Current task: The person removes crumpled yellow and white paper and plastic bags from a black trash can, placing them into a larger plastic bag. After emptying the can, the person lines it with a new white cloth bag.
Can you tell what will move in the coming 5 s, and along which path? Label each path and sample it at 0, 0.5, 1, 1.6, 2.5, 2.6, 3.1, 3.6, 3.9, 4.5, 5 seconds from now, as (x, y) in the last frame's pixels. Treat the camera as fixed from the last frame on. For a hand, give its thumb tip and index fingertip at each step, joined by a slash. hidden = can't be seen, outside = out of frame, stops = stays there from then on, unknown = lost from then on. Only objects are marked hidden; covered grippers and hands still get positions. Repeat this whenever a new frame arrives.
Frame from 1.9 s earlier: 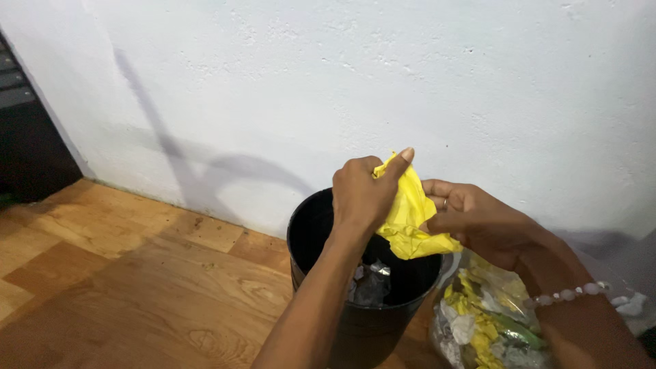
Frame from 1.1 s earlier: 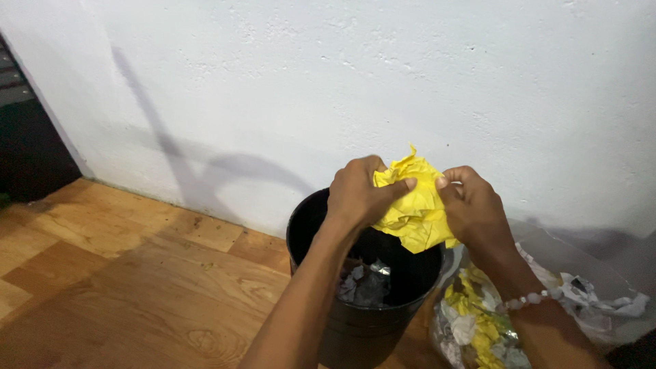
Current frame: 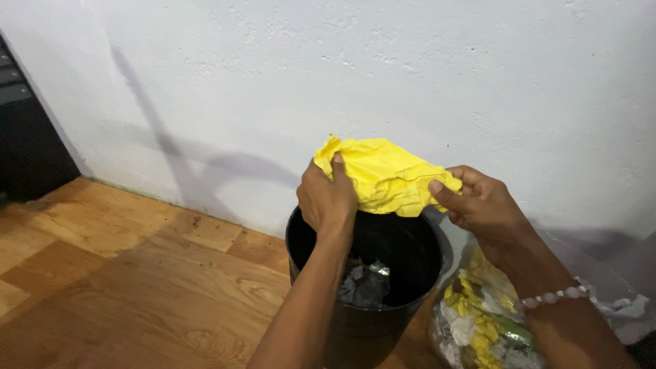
crumpled yellow paper: (385, 177) (409, 210) (389, 194) (390, 189) (414, 164) (387, 172) (380, 204) (373, 198) (378, 203) (402, 237) (432, 228)
left hand: (339, 158)/(331, 159) (398, 186)/(385, 187) (340, 148)/(333, 171) (332, 142)/(328, 169) (259, 139)/(269, 162) (274, 135)/(279, 158) (407, 184)/(378, 119) (353, 140)/(326, 155) (377, 158)/(363, 158) (423, 179)/(407, 177) (455, 155)/(436, 155)
right hand: (427, 183)/(429, 183) (429, 176)/(427, 179) (423, 202)/(422, 186) (451, 174)/(436, 185) (468, 186)/(460, 181) (458, 190)/(459, 187) (429, 185)/(429, 173) (443, 191)/(462, 179) (451, 177)/(455, 122) (430, 175)/(424, 191) (472, 163)/(458, 179)

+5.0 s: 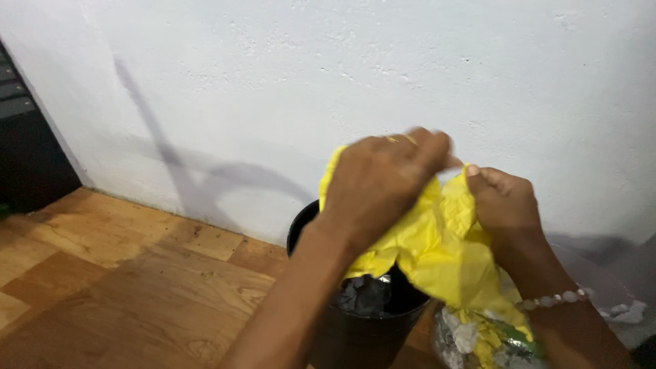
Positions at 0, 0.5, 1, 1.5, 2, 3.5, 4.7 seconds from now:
crumpled yellow paper: (430, 236) (467, 204) (453, 194) (413, 190) (400, 197) (421, 234) (435, 213)
left hand: (452, 164)/(434, 164) (187, 129)/(201, 148) (226, 90)/(241, 128) (324, 120)/(330, 151) (323, 128)/(325, 152) (443, 203)/(428, 187) (420, 154)/(396, 162)
right hand: (470, 171)/(456, 187) (550, 153)/(538, 171) (508, 163)/(509, 160) (472, 171)/(453, 169) (428, 168)/(424, 159) (439, 180)/(431, 187) (453, 167)/(426, 169)

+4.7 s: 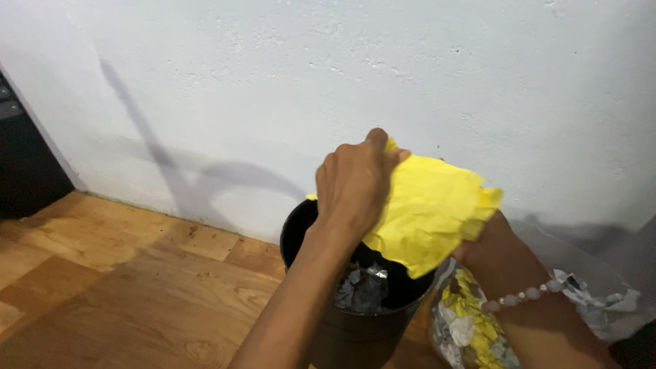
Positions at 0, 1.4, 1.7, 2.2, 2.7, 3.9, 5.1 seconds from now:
crumpled yellow paper: (425, 210) (430, 257) (452, 238) (350, 103) (434, 192) (414, 213) (439, 225)
left hand: (406, 151)/(383, 160) (465, 198)/(445, 194) (494, 158)/(476, 158) (253, 14)/(253, 24) (366, 125)/(357, 139) (417, 196)/(388, 190) (449, 177)/(427, 178)
right hand: (443, 163)/(416, 166) (421, 176)/(413, 181) (444, 198)/(429, 194) (503, 179)/(485, 184) (480, 164)/(457, 158) (425, 163)/(427, 165) (436, 177)/(423, 177)

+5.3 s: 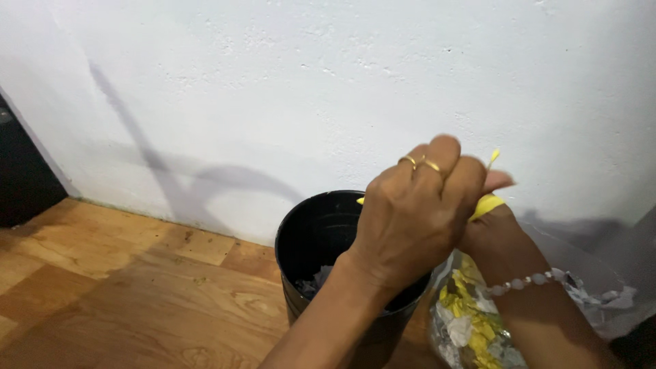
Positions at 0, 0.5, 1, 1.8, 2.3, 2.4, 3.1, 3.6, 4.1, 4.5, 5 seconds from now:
crumpled yellow paper: (484, 205) (430, 139) (447, 200) (451, 208) (415, 259) (408, 269) (407, 243) (405, 219) (431, 237) (492, 219) (402, 199)
left hand: (505, 185)/(459, 189) (388, 74)/(388, 118) (466, 193)/(419, 202) (479, 205)/(448, 221) (430, 242)/(417, 242) (416, 246)/(410, 246) (415, 247)/(392, 253) (397, 195)/(382, 207) (425, 219)/(424, 208) (481, 166)/(489, 174) (373, 139)/(364, 157)
right hand: (433, 184)/(425, 181) (475, 175)/(452, 172) (471, 151)/(472, 161) (455, 170)/(450, 157) (427, 176)/(429, 175) (421, 181)/(422, 184) (418, 190)/(410, 190) (404, 185)/(407, 184) (424, 176)/(416, 178) (452, 182)/(427, 176) (397, 160)/(382, 185)

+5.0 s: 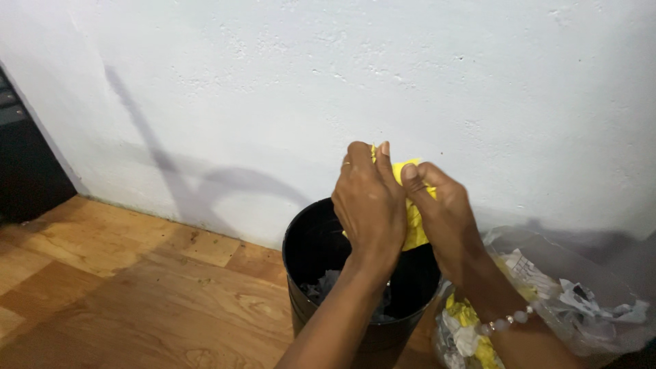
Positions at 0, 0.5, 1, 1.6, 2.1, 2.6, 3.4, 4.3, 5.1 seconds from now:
crumpled yellow paper: (412, 205) (427, 213) (491, 168) (478, 193) (599, 204) (574, 273) (525, 285) (540, 276) (540, 276)
black trash can: (361, 289) (361, 289) (361, 289) (361, 289) (361, 289) (361, 289) (361, 289) (353, 276) (326, 286)
crumpled clear plastic wrap: (371, 300) (371, 300) (371, 300) (371, 300) (371, 300) (371, 300) (371, 300) (371, 300) (353, 292)
brown scrap: hidden hidden hidden hidden (369, 271) (369, 271) (369, 271) hidden (327, 263)
left hand: (385, 145)/(375, 163) (426, 165)/(411, 180) (473, 130)/(463, 152) (493, 170)/(477, 138) (617, 181)/(597, 173) (549, 282)/(589, 264) (535, 239)/(531, 243) (335, 285)/(342, 279) (327, 315)/(327, 307)
right hand: (408, 166)/(392, 191) (432, 166)/(410, 173) (466, 181)/(443, 165) (527, 127)/(448, 145) (600, 210)/(602, 191) (597, 292)/(581, 257) (546, 293)/(523, 269) (383, 226)/(395, 201) (361, 240)/(369, 208)

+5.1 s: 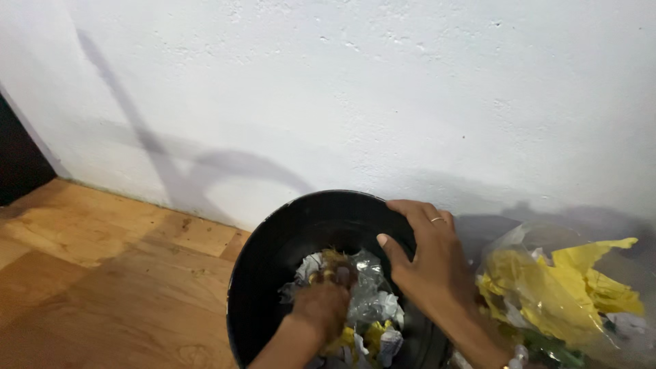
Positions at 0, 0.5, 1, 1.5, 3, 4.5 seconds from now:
black trash can: (338, 295) (320, 298) (361, 280) (382, 283) (385, 296) (385, 296)
crumpled clear plastic wrap: (364, 292) (343, 289) (362, 290) (368, 252) (399, 242) (405, 227)
brown scrap: (334, 260) (331, 261) (342, 255) (360, 244) (406, 214) (397, 233)
left hand: (336, 321)/(335, 310) (363, 323)/(362, 305) (362, 263)/(369, 257) (353, 211)/(347, 212) (370, 254)/(371, 232) (348, 273)/(395, 204)
right hand: (382, 243)/(391, 204) (369, 249)/(377, 219) (412, 237)/(413, 206) (420, 226)/(421, 209) (458, 207)/(459, 192) (445, 217)/(438, 198)

